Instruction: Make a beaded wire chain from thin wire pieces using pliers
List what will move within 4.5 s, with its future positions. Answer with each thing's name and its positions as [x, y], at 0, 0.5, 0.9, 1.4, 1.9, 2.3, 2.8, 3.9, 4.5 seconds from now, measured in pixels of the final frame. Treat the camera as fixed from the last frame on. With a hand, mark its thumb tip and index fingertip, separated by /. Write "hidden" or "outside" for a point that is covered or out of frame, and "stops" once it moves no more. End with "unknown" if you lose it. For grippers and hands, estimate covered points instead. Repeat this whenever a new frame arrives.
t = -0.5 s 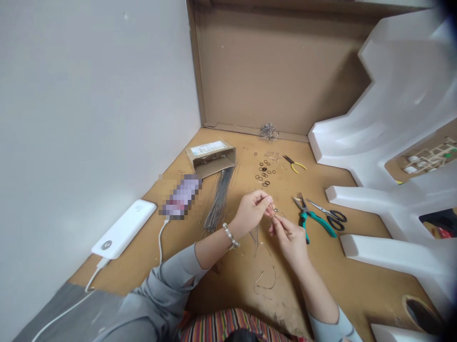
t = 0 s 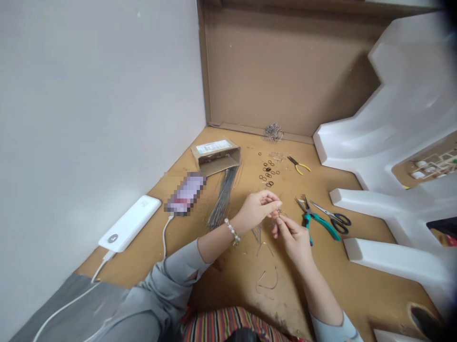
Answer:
teal-handled needle-nose pliers: [311, 217] [311, 217] [311, 217] [311, 217] [311, 217] [309, 216] [315, 215] [274, 222] [275, 217]
thin wire chain: [276, 211] [273, 213] [272, 211] [272, 212] [272, 211] [270, 198] [268, 197] [263, 188] [265, 190]
left hand: [281, 205]/[279, 205] [280, 204]/[277, 209] [278, 200]/[275, 207] [278, 201]/[275, 208] [277, 200]/[275, 207] [273, 194]/[270, 201] [263, 181]/[261, 187] [255, 185]/[259, 185] [261, 189]/[263, 190]
right hand: [277, 220]/[272, 226] [277, 226]/[270, 224] [274, 225]/[268, 221] [274, 227]/[266, 225] [272, 229]/[265, 222] [300, 223]/[311, 213] [311, 225]/[319, 214] [272, 240]/[261, 220] [273, 230]/[263, 213]

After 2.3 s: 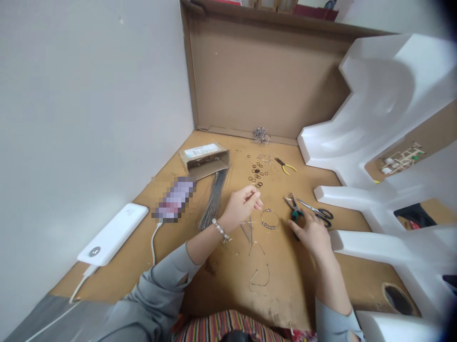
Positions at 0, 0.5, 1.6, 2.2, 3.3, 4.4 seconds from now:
teal-handled needle-nose pliers: [296, 213] [300, 211] [259, 222] [260, 215] [262, 215] [281, 214]
thin wire chain: [258, 198] [256, 196] [250, 188] [252, 189] [251, 187] [253, 208]
left hand: [261, 194]/[259, 200] [251, 181]/[249, 187] [243, 185]/[246, 186] [249, 189]/[250, 189] [248, 184]/[247, 189] [257, 193]/[255, 199]
right hand: [288, 219]/[297, 210] [297, 221]/[304, 210] [261, 237]/[250, 219] [262, 227]/[252, 212] [256, 220]/[255, 209] [274, 221]/[272, 212]

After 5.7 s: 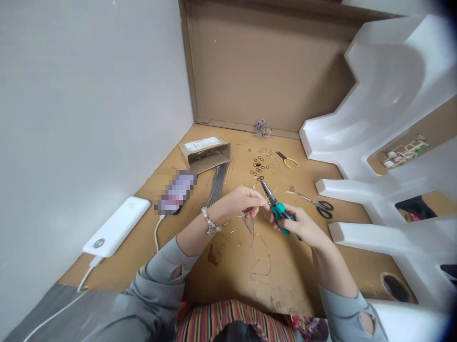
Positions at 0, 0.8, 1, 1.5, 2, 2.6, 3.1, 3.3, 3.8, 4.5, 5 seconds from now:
teal-handled needle-nose pliers: [278, 211] [278, 211] [278, 211] [278, 208] [291, 200] [299, 204] [295, 203] [294, 204] [299, 205] stops
thin wire chain: [267, 202] [268, 203] [268, 203] [266, 202] [266, 200] [251, 188] [235, 185] [242, 192] [245, 186] [249, 203] [249, 204]
left hand: [266, 204]/[269, 211] [265, 203]/[270, 211] [265, 202]/[268, 211] [265, 202]/[267, 210] [265, 201]/[267, 209] [252, 187]/[251, 191] [241, 179]/[241, 183] [245, 193]/[241, 198] [247, 187]/[243, 194] [247, 209]/[245, 211] [249, 207]/[246, 210]
right hand: [279, 223]/[271, 218] [279, 224]/[271, 219] [280, 224]/[273, 220] [278, 222]/[274, 218] [289, 210]/[288, 205] [297, 209]/[301, 201] [292, 207]/[299, 200] [290, 208]/[298, 200] [264, 214]/[261, 216] [280, 211]/[276, 212] [275, 210]/[273, 211]

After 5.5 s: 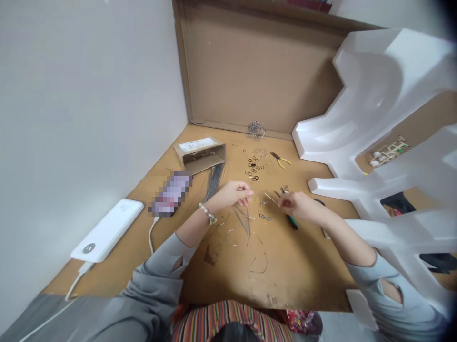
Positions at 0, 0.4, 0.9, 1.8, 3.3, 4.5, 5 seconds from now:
thin wire chain: [252, 196] [256, 201] [258, 202] [257, 200] [265, 204] [237, 195] [238, 190]
small bunch of short wire pieces: [243, 220] [243, 220] [243, 220] [243, 220] [243, 220] [242, 214] [245, 201]
short thin wire piece: [271, 199] [258, 206] [261, 198] [257, 201] hidden hidden hidden
left hand: [254, 193]/[249, 198] [260, 199]/[254, 202] [261, 199]/[257, 203] [264, 196]/[261, 199] [267, 195]/[266, 194] [243, 186]/[238, 185] [243, 188]/[238, 188]
right hand: [283, 210]/[279, 210] [257, 213]/[258, 214] [256, 214]/[256, 214] [260, 210]/[258, 210] [268, 210]/[266, 210] [247, 222]/[253, 220] [253, 208]/[253, 208]

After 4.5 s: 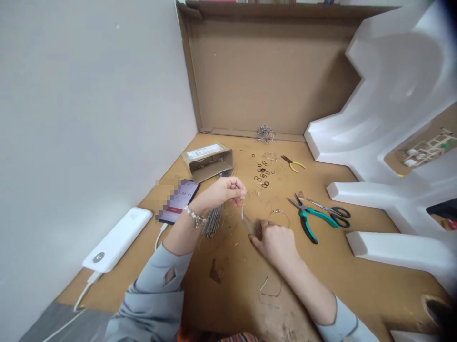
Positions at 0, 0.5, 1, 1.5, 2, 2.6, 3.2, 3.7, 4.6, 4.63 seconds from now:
thin wire chain: [243, 203] [244, 198] [254, 209] [259, 197] [265, 206] [274, 215] [274, 206] [269, 218] [276, 218] [276, 217]
small bunch of short wire pieces: [249, 225] [252, 209] [266, 224] stops
thin bent wire piece: hidden hidden [276, 250] [276, 239] [277, 227] [274, 220] [279, 214] [273, 219] [278, 219] [278, 219]
left hand: [249, 193]/[244, 193] [250, 196]/[244, 195] [257, 211]/[253, 206] [260, 201]/[257, 197] [269, 217]/[268, 214] [276, 212]/[276, 215] [273, 211]/[272, 205] [268, 218]/[269, 223] [280, 217]/[274, 219] [280, 217]/[274, 218]
right hand: [256, 234]/[263, 232] [263, 218]/[263, 217] [289, 251]/[287, 255] [285, 255]/[279, 261] [276, 230]/[277, 230] [274, 224]/[271, 224] [280, 216]/[280, 219] [273, 222]/[274, 225] [281, 219]/[279, 221] [282, 219]/[280, 221]

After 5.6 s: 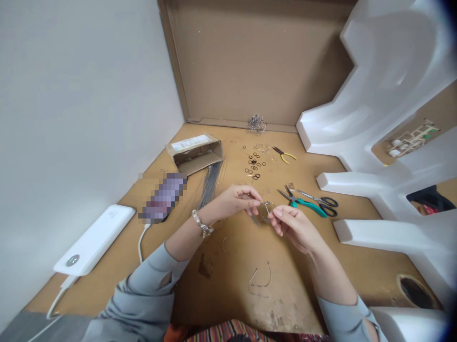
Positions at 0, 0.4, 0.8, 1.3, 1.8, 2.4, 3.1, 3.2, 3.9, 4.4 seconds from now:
thin wire chain: [264, 204] [264, 204] [265, 203] [265, 208] [265, 209] [266, 206] [255, 192] [256, 192] [259, 193] [260, 193]
left hand: [262, 203]/[261, 203] [263, 202]/[262, 201] [263, 201]/[264, 201] [266, 205]/[266, 210] [263, 209]/[260, 213] [267, 204]/[265, 208] [254, 190]/[252, 192] [255, 191]/[252, 193] [257, 193]/[254, 195] [258, 194]/[255, 196]
right hand: [273, 211]/[269, 218] [268, 215]/[267, 220] [269, 216]/[263, 219] [268, 213]/[262, 214] [268, 215]/[264, 218] [270, 213]/[265, 216] [279, 207]/[277, 209] [279, 208]/[275, 207] [279, 208]/[271, 198] [274, 207]/[272, 209]

